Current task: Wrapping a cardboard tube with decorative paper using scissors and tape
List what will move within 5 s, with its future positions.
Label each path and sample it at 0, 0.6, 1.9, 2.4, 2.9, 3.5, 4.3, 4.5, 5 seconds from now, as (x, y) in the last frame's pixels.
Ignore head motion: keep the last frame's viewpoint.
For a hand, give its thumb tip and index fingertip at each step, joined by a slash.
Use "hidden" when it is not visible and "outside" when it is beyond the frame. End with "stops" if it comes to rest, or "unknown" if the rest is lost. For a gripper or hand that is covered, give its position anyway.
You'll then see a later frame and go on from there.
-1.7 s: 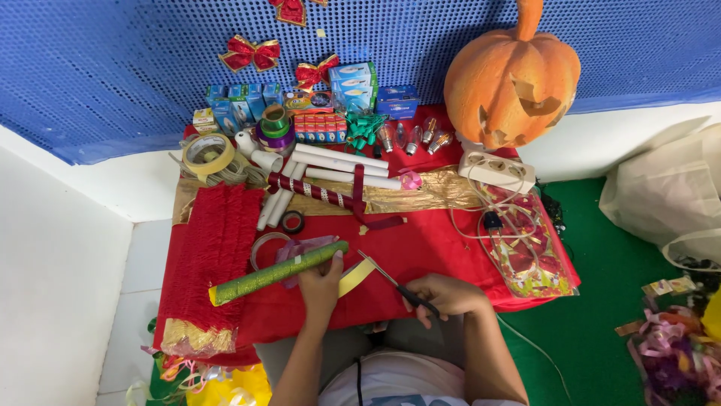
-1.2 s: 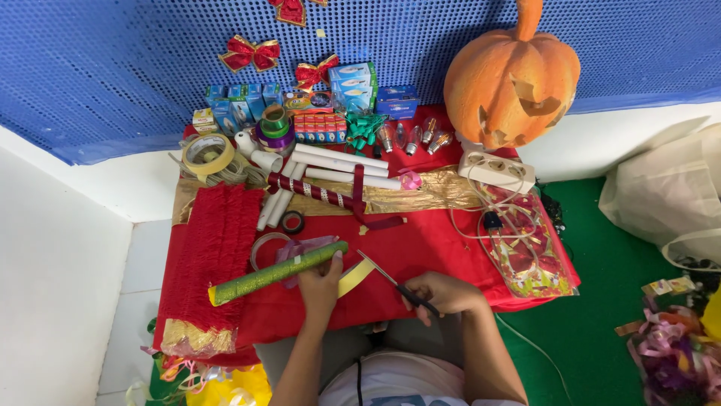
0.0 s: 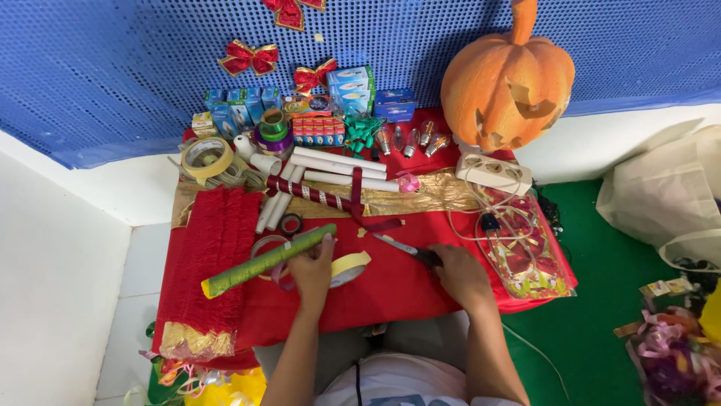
green wrapped tube with yellow tip: (269, 261) (270, 252) (277, 262) (274, 263) (280, 262) (312, 319) (306, 304) (310, 305) (311, 308)
thin roll of yellow tape: (347, 268) (350, 262) (350, 262) (348, 261) (350, 260) (347, 257) stops
left hand: (332, 236)/(329, 249) (325, 212)/(299, 215) (326, 220)/(306, 217) (323, 213)/(309, 223) (318, 214)/(304, 213) (361, 272)/(343, 260) (360, 269)/(349, 257) (367, 274)/(354, 260) (367, 271)/(356, 260)
right hand: (437, 268)/(429, 250) (494, 248)/(451, 203) (485, 327)/(431, 242) (388, 253)/(387, 238) (384, 246)/(386, 243) (390, 235)/(390, 233) (371, 267)/(383, 240) (368, 266)/(385, 234) (367, 265)/(390, 231)

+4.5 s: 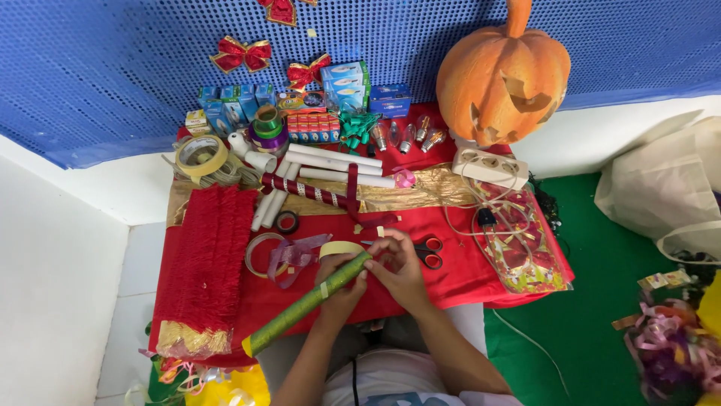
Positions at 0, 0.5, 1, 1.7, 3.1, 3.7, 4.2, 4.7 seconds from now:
green wrapped tube with yellow tip: (308, 303) (308, 306) (314, 314) (318, 321) (316, 319) (302, 308) stops
small piece of yellow tape: (381, 231) (383, 228) (369, 261) (362, 262) (364, 261) (362, 264) stops
right hand: (365, 263)/(381, 231) (364, 263)/(386, 228) (375, 260)/(372, 259) (366, 262)/(368, 265) (363, 262)/(369, 262) (375, 257)/(378, 249) (367, 270)/(363, 267) (365, 272)/(357, 261)

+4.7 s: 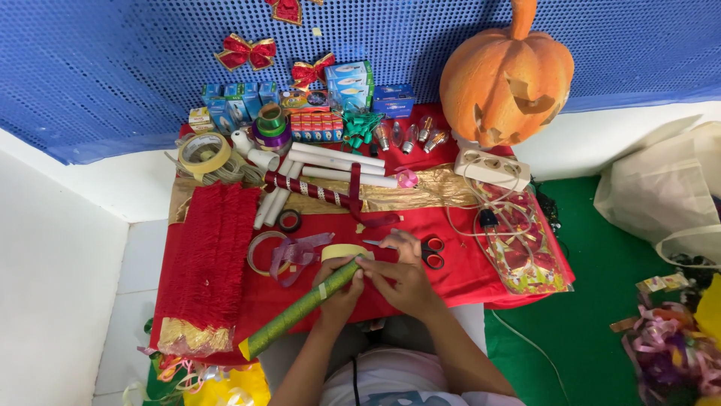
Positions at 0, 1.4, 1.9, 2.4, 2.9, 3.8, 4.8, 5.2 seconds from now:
green wrapped tube with yellow tip: (302, 307) (299, 302) (300, 302) (303, 298) (300, 284) (310, 296) (287, 280) (345, 283)
thin roll of yellow tape: (345, 253) (345, 251) (344, 250) (339, 245) (340, 226) stops
left hand: (357, 269)/(348, 259) (350, 263)/(342, 256) (353, 265)/(344, 256) (352, 258)/(340, 251) (353, 255)/(344, 247) (359, 265)/(351, 262) (345, 284)/(338, 287) (370, 325)/(352, 329)
right hand: (367, 271)/(360, 260) (379, 279)/(373, 250) (375, 345)/(346, 363) (344, 346)/(312, 363) (317, 366)/(296, 325) (322, 367)/(311, 308) (353, 287)/(352, 243) (349, 287)/(349, 268)

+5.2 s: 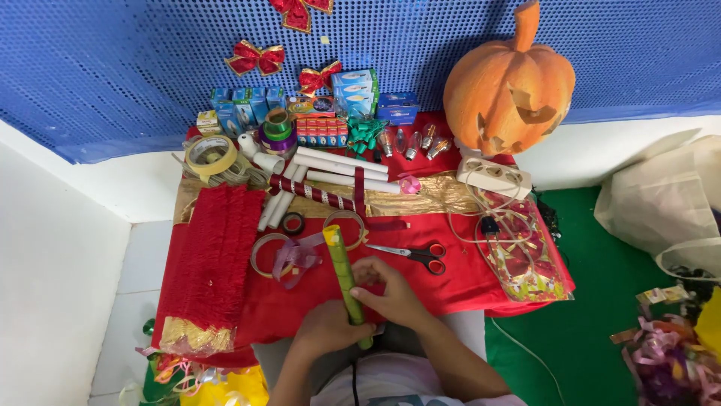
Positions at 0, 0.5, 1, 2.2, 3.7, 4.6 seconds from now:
green wrapped tube with yellow tip: (348, 286) (342, 298) (319, 286) (285, 286) (307, 284) (315, 298)
sheer pink-purple ribbon: (296, 257) (296, 257) (296, 257) (312, 251) (366, 222) (365, 239)
left hand: (372, 329)/(354, 333) (323, 276)/(329, 262) (306, 263)/(310, 254) (272, 248)/(291, 248) (296, 249)/(317, 247) (311, 256)/(334, 259)
right hand: (352, 290)/(352, 272) (344, 293)/(342, 280) (384, 231)/(384, 220) (329, 241)/(332, 242) (335, 257)/(336, 242) (358, 294)/(357, 291)

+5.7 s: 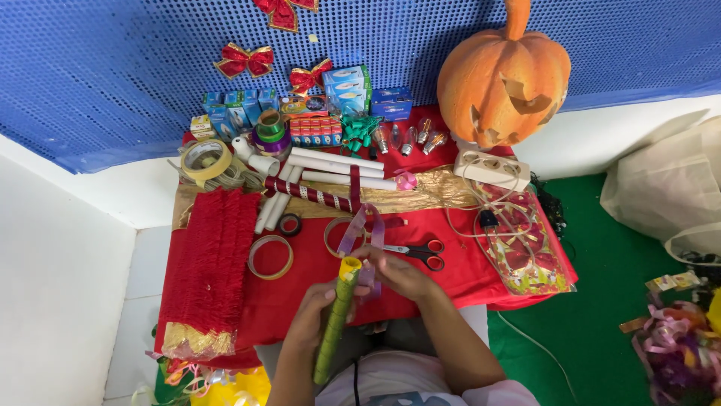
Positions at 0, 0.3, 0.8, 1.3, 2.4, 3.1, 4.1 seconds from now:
green wrapped tube with yellow tip: (337, 319) (339, 318) (336, 308) (340, 274) (330, 254) (353, 244) (373, 237)
sheer pink-purple ribbon: (366, 235) (367, 235) (370, 238) (371, 231) (398, 252) (392, 256) (378, 304)
left hand: (336, 292)/(366, 291) (338, 289)/(369, 288) (339, 285)/(352, 275) (335, 281)/(326, 265) (316, 268)/(284, 251) (322, 266)/(309, 245) (346, 273)/(341, 248)
right hand: (380, 260)/(351, 260) (370, 277)/(360, 269) (381, 262)/(377, 261) (384, 262)/(387, 258) (456, 266)/(458, 264) (402, 284)/(399, 281) (354, 267)/(357, 262)

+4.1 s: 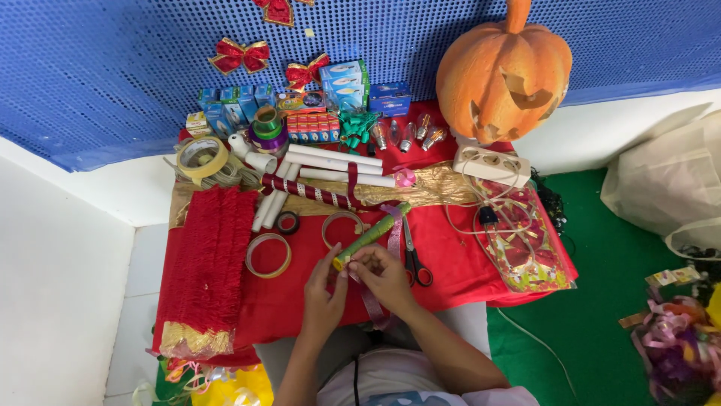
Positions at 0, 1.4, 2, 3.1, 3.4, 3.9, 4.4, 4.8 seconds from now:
green wrapped tube with yellow tip: (371, 235) (369, 236) (370, 235) (369, 234) (365, 247) (363, 269) (371, 263) (377, 260)
sheer pink-purple ribbon: (376, 302) (372, 301) (367, 304) (367, 303) (358, 299) (354, 320) (349, 312) (347, 312)
left hand: (343, 271)/(338, 246) (339, 267)/(337, 249) (340, 268)/(338, 251) (340, 272)/(336, 252) (330, 273)/(330, 252) (332, 281)/(322, 252) (326, 276)/(324, 253) (323, 273)/(326, 266)
right hand: (352, 265)/(355, 259) (353, 261)/(356, 253) (351, 264)/(346, 256) (351, 264)/(337, 253) (354, 264)/(346, 238) (357, 278)/(354, 257) (368, 271)/(368, 251) (370, 267)/(370, 248)

